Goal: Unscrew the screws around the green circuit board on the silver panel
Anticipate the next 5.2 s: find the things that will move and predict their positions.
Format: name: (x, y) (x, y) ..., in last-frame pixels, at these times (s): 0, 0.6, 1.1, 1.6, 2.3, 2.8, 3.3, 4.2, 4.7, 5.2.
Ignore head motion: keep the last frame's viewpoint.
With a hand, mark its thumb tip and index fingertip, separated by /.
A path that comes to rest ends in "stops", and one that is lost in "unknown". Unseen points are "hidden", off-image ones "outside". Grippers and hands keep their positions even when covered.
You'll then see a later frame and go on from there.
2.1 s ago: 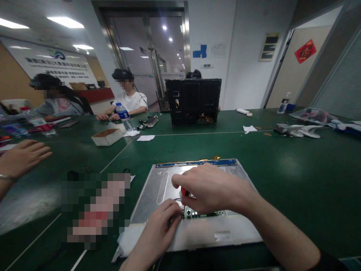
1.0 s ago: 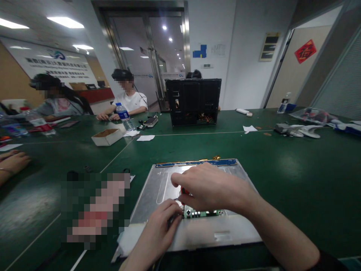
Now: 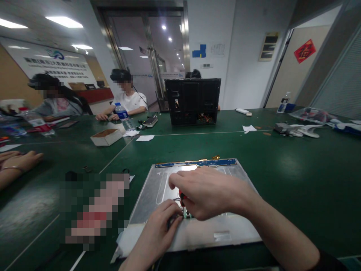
right hand: (184, 206)/(174, 192) (184, 204)/(177, 195) (184, 200)/(182, 194) (180, 199)/(179, 191) (182, 200)/(182, 194) (176, 196)/(181, 187) (178, 196)/(176, 184) (183, 200)/(174, 191) (184, 206)/(178, 196) (179, 201)/(180, 193)

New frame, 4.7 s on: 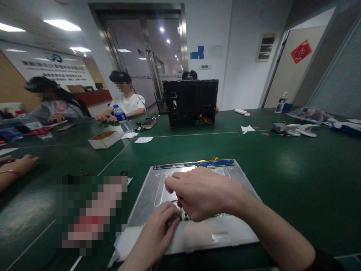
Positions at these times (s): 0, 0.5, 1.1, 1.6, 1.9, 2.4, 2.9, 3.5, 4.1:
right hand: (182, 208)/(175, 198) (177, 203)/(178, 195) (172, 201)/(178, 194) (175, 196)/(177, 192) (180, 207)/(177, 198) (178, 209)/(179, 199) (175, 201)/(182, 196) (176, 202)/(179, 195) (177, 196)/(178, 190)

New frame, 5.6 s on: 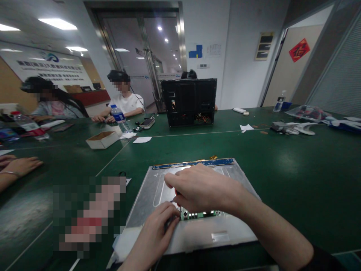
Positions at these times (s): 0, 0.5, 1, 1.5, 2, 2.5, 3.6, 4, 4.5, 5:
right hand: (178, 197)/(175, 191) (180, 204)/(175, 195) (177, 206)/(178, 197) (173, 201)/(178, 192) (179, 197)/(175, 191) (169, 198)/(179, 189) (170, 199)/(172, 192) (167, 210)/(170, 196) (177, 206)/(170, 195) (171, 200)/(175, 194)

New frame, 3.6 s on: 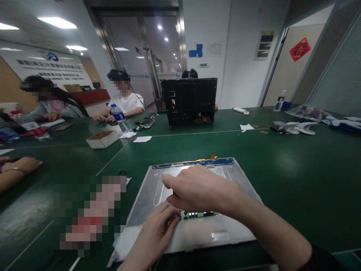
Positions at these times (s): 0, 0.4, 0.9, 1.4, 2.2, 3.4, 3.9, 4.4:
right hand: (170, 198)/(172, 192) (167, 209)/(171, 195) (177, 205)/(170, 195) (171, 200)/(175, 194) (174, 199)/(174, 192) (169, 201)/(175, 195) (171, 206)/(172, 194) (177, 204)/(172, 193)

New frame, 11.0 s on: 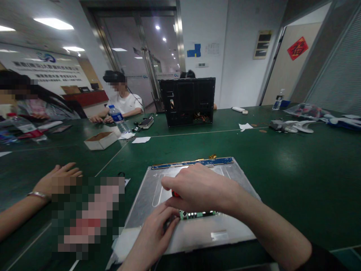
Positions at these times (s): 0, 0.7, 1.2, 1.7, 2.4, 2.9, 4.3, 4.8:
right hand: (169, 202)/(171, 193) (176, 205)/(170, 193) (174, 203)/(171, 193) (176, 206)/(171, 194) (167, 207)/(172, 194) (167, 206)/(172, 196) (168, 201)/(169, 194) (165, 203)/(175, 198)

